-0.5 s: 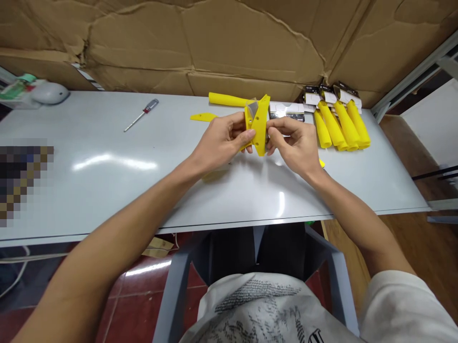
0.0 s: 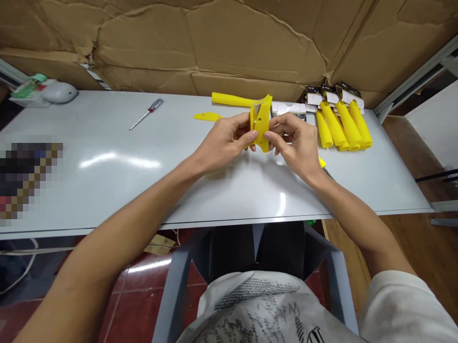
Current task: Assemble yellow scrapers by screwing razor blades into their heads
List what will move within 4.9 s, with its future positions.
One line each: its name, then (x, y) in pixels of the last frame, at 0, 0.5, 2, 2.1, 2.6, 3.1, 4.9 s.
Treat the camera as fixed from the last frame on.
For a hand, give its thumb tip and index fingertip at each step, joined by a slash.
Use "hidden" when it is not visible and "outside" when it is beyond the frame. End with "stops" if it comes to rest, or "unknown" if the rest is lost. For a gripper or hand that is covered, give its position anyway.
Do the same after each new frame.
left hand: (271, 132)/(269, 135) (271, 132)/(266, 136) (272, 140)/(262, 137) (272, 144)/(261, 138) (274, 147)/(263, 140) (274, 145)/(263, 136) (265, 134)/(256, 131)
right hand: (257, 131)/(267, 131) (255, 128)/(263, 126) (252, 137)/(267, 136) (251, 139)/(267, 137) (254, 141)/(268, 134) (255, 133)/(268, 136) unknown

